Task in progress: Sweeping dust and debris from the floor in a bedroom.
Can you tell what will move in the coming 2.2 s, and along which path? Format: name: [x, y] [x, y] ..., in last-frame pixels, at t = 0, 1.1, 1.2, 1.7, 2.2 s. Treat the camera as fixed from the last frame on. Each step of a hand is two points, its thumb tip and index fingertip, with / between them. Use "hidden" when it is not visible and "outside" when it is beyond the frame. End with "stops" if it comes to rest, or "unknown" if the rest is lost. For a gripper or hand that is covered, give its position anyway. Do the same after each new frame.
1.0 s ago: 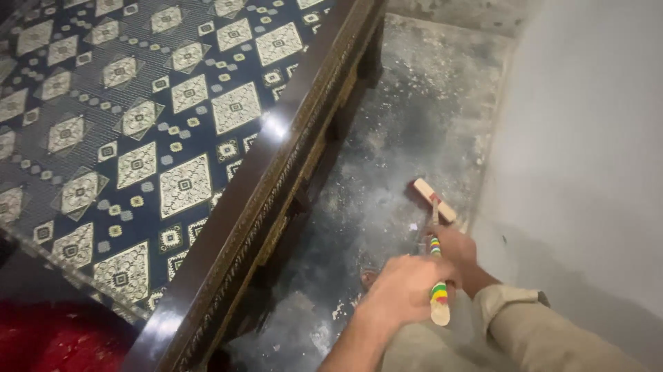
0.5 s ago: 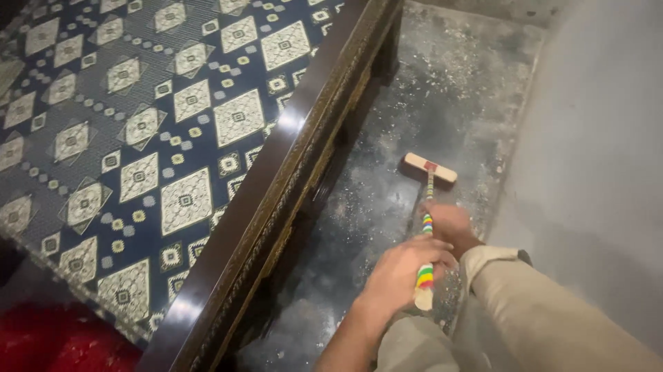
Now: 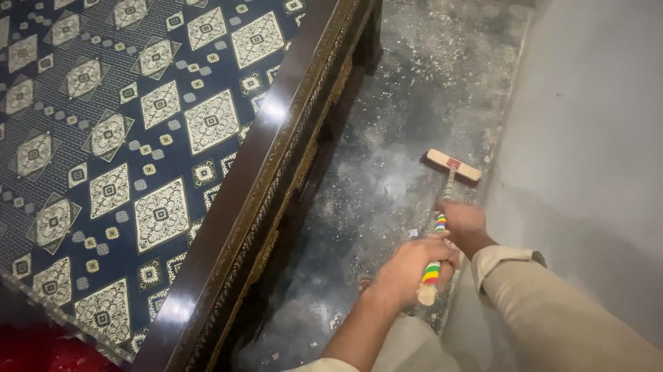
wooden broom with multicolored striped handle: [441, 218] [384, 368] outside outside outside
left hand: [445, 271]/[456, 260] outside outside outside outside
right hand: [441, 224]/[438, 209] [394, 348]/[393, 334] [388, 359]/[387, 348] outside [352, 344]/[359, 337]

